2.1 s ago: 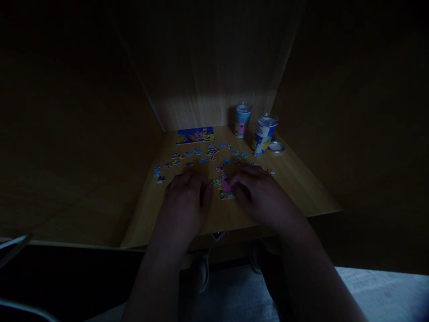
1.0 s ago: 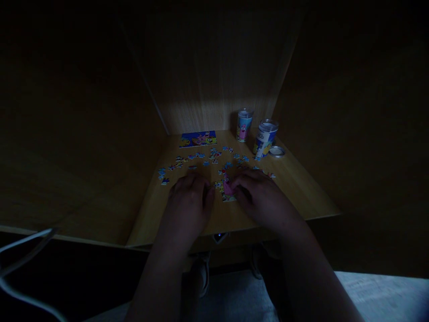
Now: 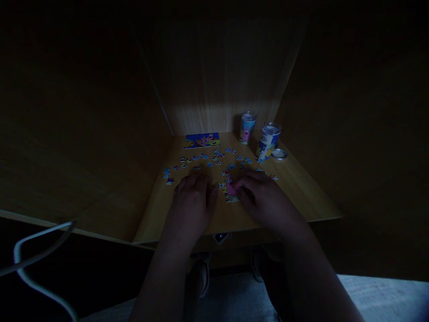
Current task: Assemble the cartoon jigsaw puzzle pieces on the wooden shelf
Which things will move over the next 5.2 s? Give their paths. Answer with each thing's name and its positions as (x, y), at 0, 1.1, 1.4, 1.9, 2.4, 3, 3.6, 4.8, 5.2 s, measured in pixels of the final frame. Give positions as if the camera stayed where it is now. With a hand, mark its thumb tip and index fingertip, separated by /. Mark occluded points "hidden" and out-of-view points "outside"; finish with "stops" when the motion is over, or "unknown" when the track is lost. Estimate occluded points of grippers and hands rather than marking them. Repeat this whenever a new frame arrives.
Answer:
left hand: (213, 189)/(212, 187) (194, 187)/(201, 186) (193, 186)/(200, 183) (194, 186)/(202, 184) (194, 189)/(203, 186) (199, 186)/(205, 188) (201, 186)/(205, 188) stops

